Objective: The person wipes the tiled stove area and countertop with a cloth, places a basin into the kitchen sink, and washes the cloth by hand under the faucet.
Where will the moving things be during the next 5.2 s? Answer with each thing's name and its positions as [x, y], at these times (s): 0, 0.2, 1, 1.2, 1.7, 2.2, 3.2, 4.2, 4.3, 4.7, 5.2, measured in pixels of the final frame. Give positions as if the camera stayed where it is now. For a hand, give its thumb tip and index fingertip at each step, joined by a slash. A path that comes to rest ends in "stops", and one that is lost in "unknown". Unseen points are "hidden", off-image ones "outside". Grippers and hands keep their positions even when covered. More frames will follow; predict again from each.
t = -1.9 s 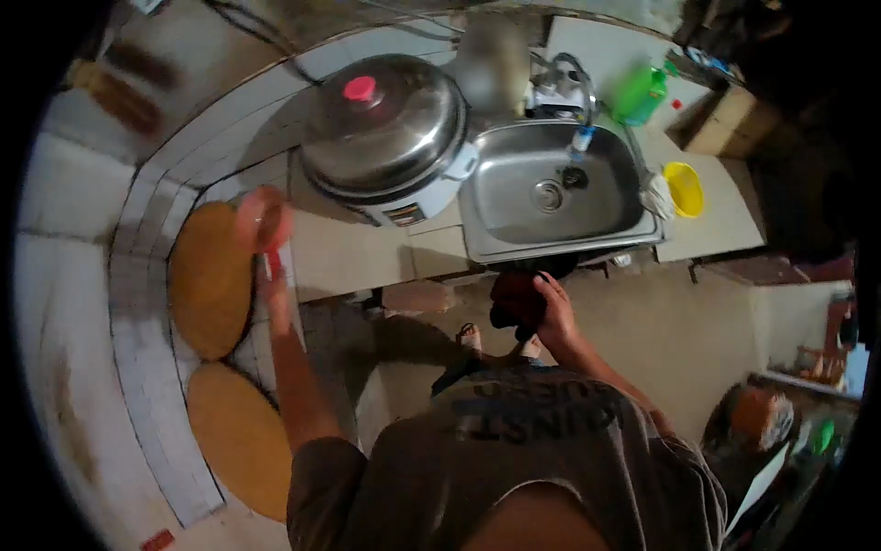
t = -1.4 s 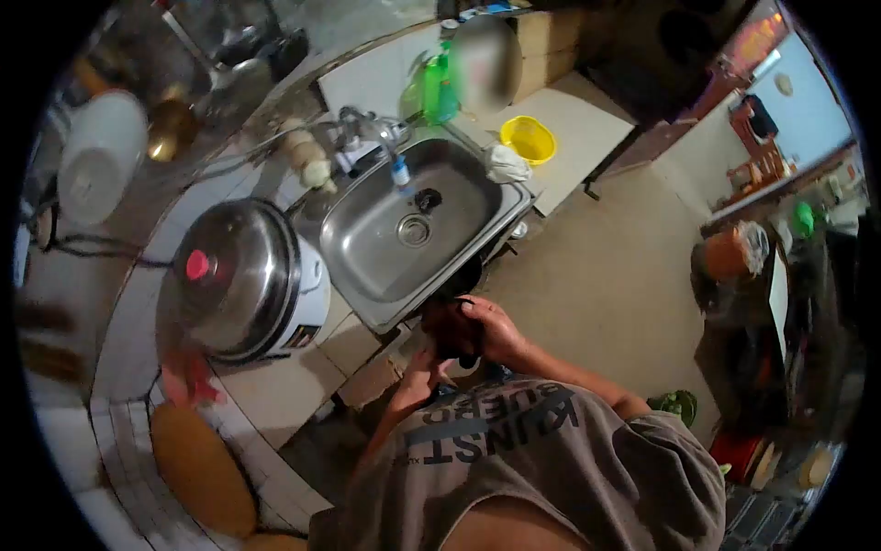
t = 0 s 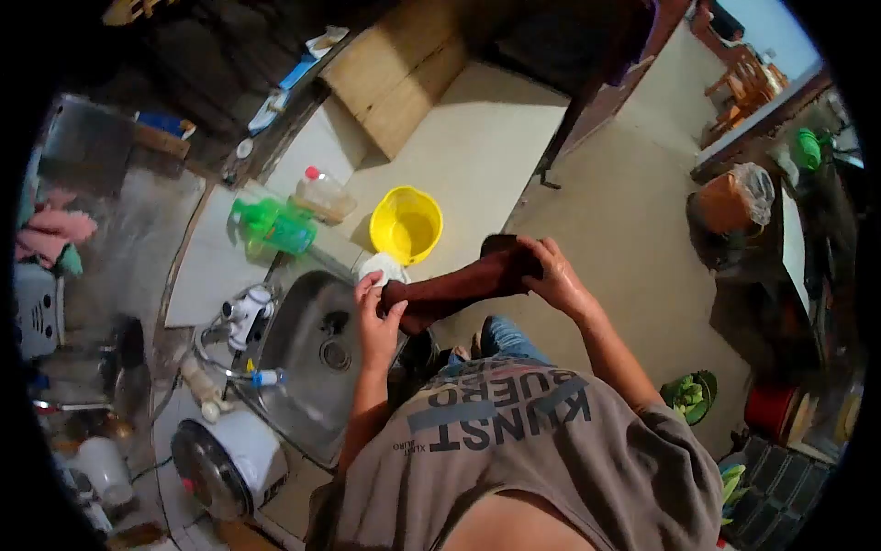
dark red cloth: [461, 285] [490, 255] [510, 130] [507, 116] [457, 111] [455, 181] [412, 230] [441, 214] [445, 209] [458, 162] [443, 188]
yellow plastic colander: [406, 225] [406, 225] [406, 225] [406, 225] [406, 225] [406, 225] [472, 269] [380, 216] [381, 211] [375, 197] [375, 197]
left hand: [402, 296]/[387, 282] [442, 267]/[426, 254] [524, 157]/[517, 138] [518, 145]/[514, 125] [478, 136]/[468, 119] [450, 223]/[446, 227] [490, 294]/[487, 295] [397, 232]/[406, 227] [399, 231]/[407, 223] [457, 183]/[442, 172] [456, 208]/[443, 194]
right hand: [527, 268]/[527, 230] [560, 235]/[557, 224] [514, 120]/[522, 103] [505, 105]/[514, 90] [447, 107]/[448, 88] [441, 186]/[429, 160] [388, 230]/[370, 215] [429, 214]/[414, 208] [438, 209]/[422, 201] [452, 154]/[445, 134] [423, 191]/[406, 178]

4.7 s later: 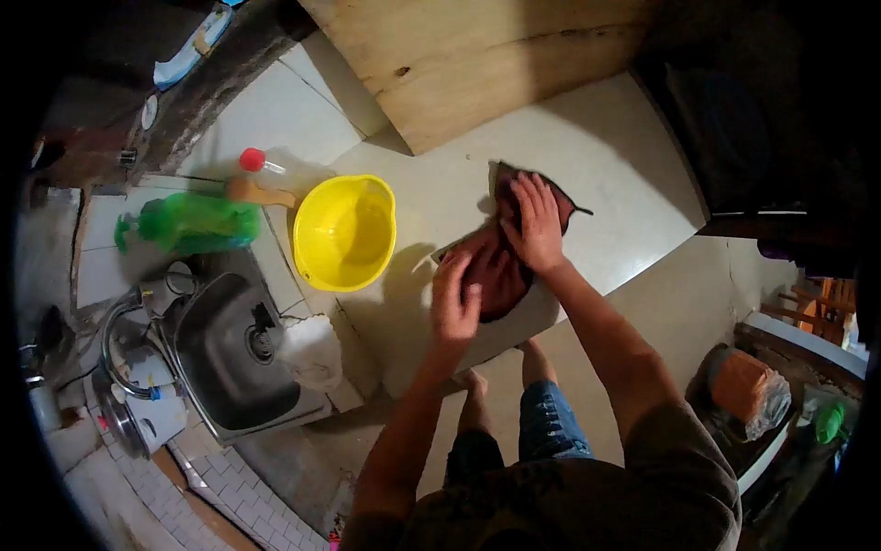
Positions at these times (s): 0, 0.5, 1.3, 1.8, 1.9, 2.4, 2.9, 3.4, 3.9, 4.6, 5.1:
dark red cloth: [504, 245] [460, 259] [471, 429] [514, 227] [515, 240] [496, 417] [397, 490] [498, 479] [642, 358] [640, 337] [569, 454]
blue plastic basin: [736, 123] [736, 123] [736, 123] [736, 123] [736, 123] [736, 123] [736, 123] [736, 123] [736, 123] [747, 128] [769, 111]
left hand: [478, 284]/[466, 254] [461, 295]/[455, 266] [440, 440]/[447, 424] [472, 246]/[489, 221] [474, 264]/[490, 241] [471, 416]/[476, 397] [346, 508]/[350, 470] [477, 472]/[508, 456] [632, 331]/[632, 317] [623, 313]/[627, 300] [553, 459]/[558, 423]
right hand: [507, 215]/[516, 180] [428, 249]/[415, 212] [461, 398]/[456, 391] [520, 236]/[517, 206] [519, 257]/[514, 230] [501, 408]/[499, 389] [426, 488]/[420, 458] [582, 479]/[561, 449] [754, 189]/[749, 185] [755, 158]/[749, 157] [795, 181]/[791, 175]

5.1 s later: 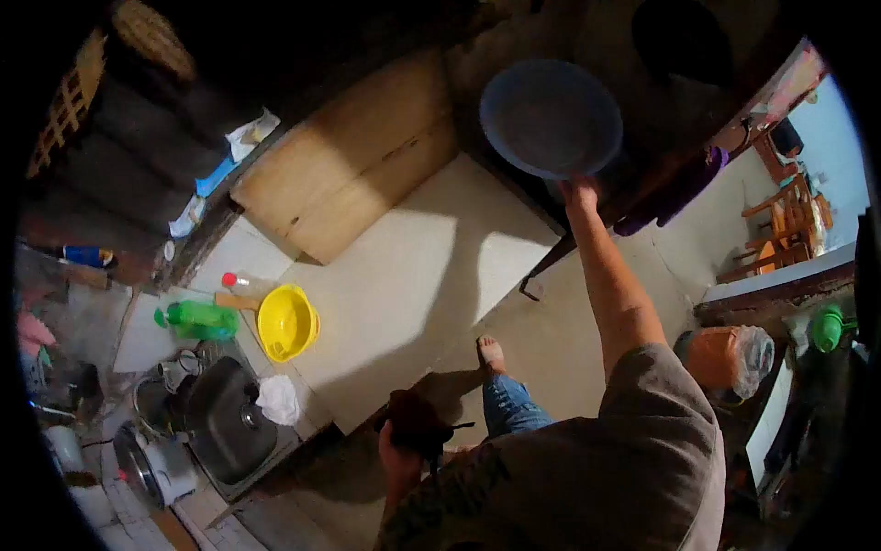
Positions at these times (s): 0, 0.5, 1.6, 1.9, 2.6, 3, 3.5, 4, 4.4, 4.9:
dark red cloth: [416, 424] [421, 418] [460, 369] [475, 343] [469, 331] [467, 329] [440, 373] [356, 532] [290, 545] [241, 519]
blue plastic basin: [551, 120] [441, 240] [402, 286] [417, 265] [417, 263] [417, 267] [410, 278] [297, 461] [240, 466] [227, 425]
clear plastic bag: hidden [515, 184] [507, 149] [562, 128] [575, 120] [567, 138] hidden hidden hidden hidden
left hand: [396, 424]/[404, 405] [397, 410]/[413, 396] [433, 338]/[444, 340] [447, 315]/[464, 313] [445, 302]/[455, 307] [441, 300]/[447, 302] [417, 337]/[429, 341] [312, 519]/[330, 497] [264, 543]/[267, 529] [227, 518]/[228, 506]
right hand: [576, 163]/[578, 159] [504, 284]/[499, 275] [536, 138]/[538, 127] [598, 130]/[593, 125] [596, 97]/[608, 95] [593, 154]/[592, 154] [518, 201]/[504, 200] [340, 446]/[323, 415] [247, 450]/[246, 429] [226, 403]/[221, 381]

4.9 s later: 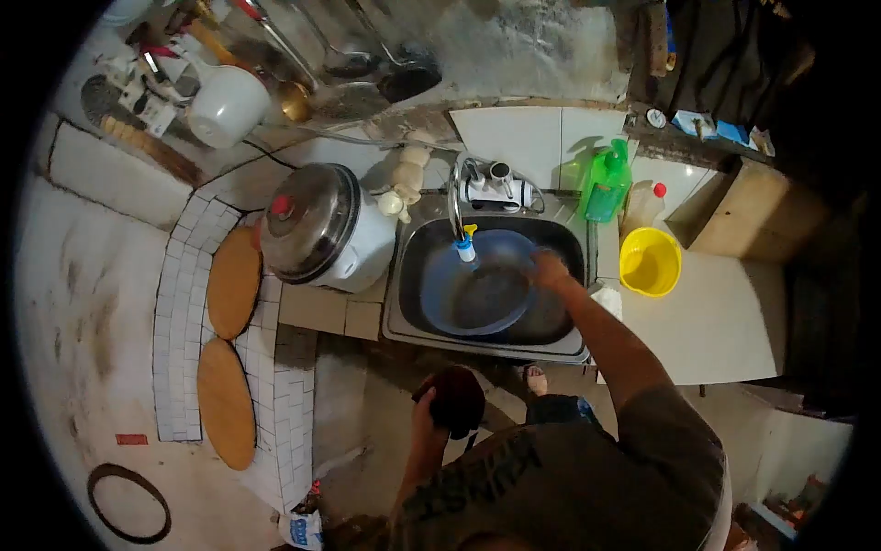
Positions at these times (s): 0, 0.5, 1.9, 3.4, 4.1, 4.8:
dark red cloth: [453, 401] [454, 380] [478, 332] [491, 313] [507, 306] [515, 305]
white rag: [606, 299] hidden [599, 281] [600, 241] stops
left hand: [433, 387]/[440, 372] [431, 349]/[434, 338] [454, 320]/[456, 301] [454, 282]/[456, 267] [373, 280]/[377, 275] [268, 259]/[274, 247]
right hand: [525, 268]/[536, 245] [511, 172]/[512, 166] [588, 306]/[601, 287] [479, 287]/[483, 284] [460, 309]/[461, 291] [344, 245]/[359, 230]

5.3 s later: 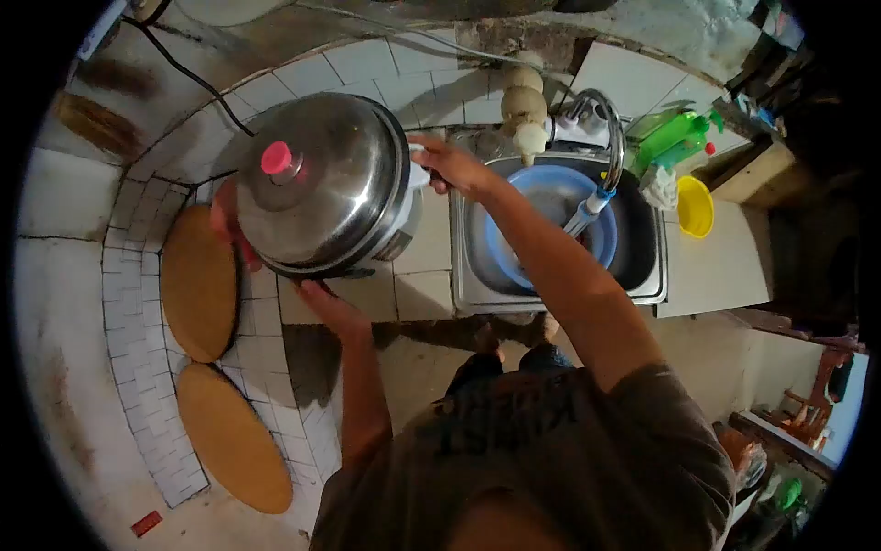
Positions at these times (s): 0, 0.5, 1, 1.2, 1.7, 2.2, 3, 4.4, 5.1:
dark red cloth: [544, 248] [544, 248] [532, 259] [525, 263] [521, 262] [516, 265] [519, 254] [518, 258] [516, 245]
left hand: [307, 278]/[298, 256] [356, 300]/[349, 287] [539, 262]/[537, 252] [547, 238]/[557, 244] [530, 232]/[549, 225] [551, 233]/[542, 231] [550, 205]/[571, 210] [551, 242]/[555, 235] [524, 233]/[507, 228]
right hand: [413, 151]/[404, 140] [462, 217]/[454, 224] [571, 244]/[576, 230] [554, 251]/[560, 243] [563, 222]/[567, 222] [556, 229]/[559, 226] [567, 243]/[575, 218] [560, 237]/[563, 231] [580, 233]/[584, 220]

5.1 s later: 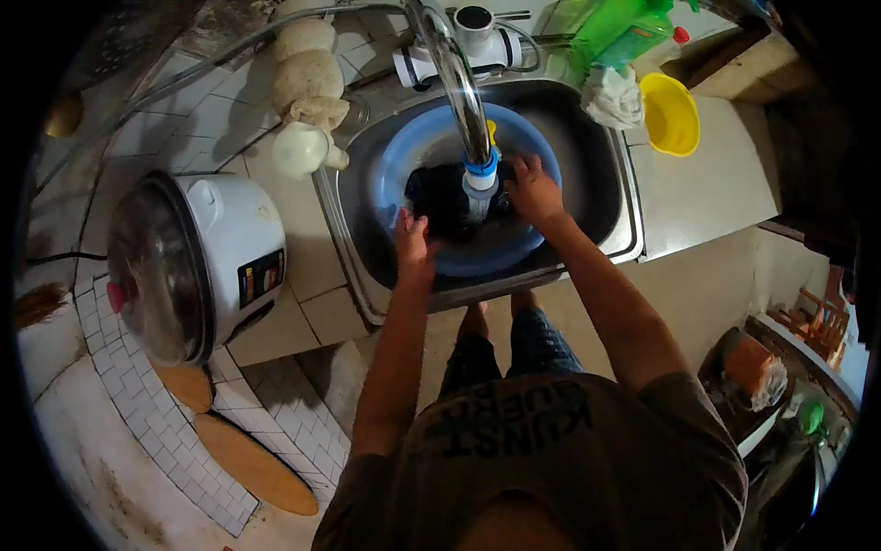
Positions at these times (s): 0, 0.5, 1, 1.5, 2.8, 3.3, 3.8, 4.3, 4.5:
dark red cloth: [452, 197] [431, 215] [452, 201] [430, 208] [447, 202] [428, 203] [442, 212] [472, 212] [468, 208]
left hand: [422, 214]/[408, 207] [411, 193]/[444, 198] [418, 198]/[412, 188] [419, 200]/[444, 205] [417, 207]/[395, 178] [411, 198]/[437, 192] [430, 211]/[447, 198] [441, 204]/[433, 206] [438, 224]/[424, 212]
right hand: [505, 186]/[509, 166] [419, 253]/[424, 236] [492, 169]/[493, 149] [424, 255]/[426, 237] [523, 188]/[532, 172] [435, 241]/[438, 218] [442, 213]/[445, 210] [509, 165]/[510, 155] [542, 65]/[549, 35]

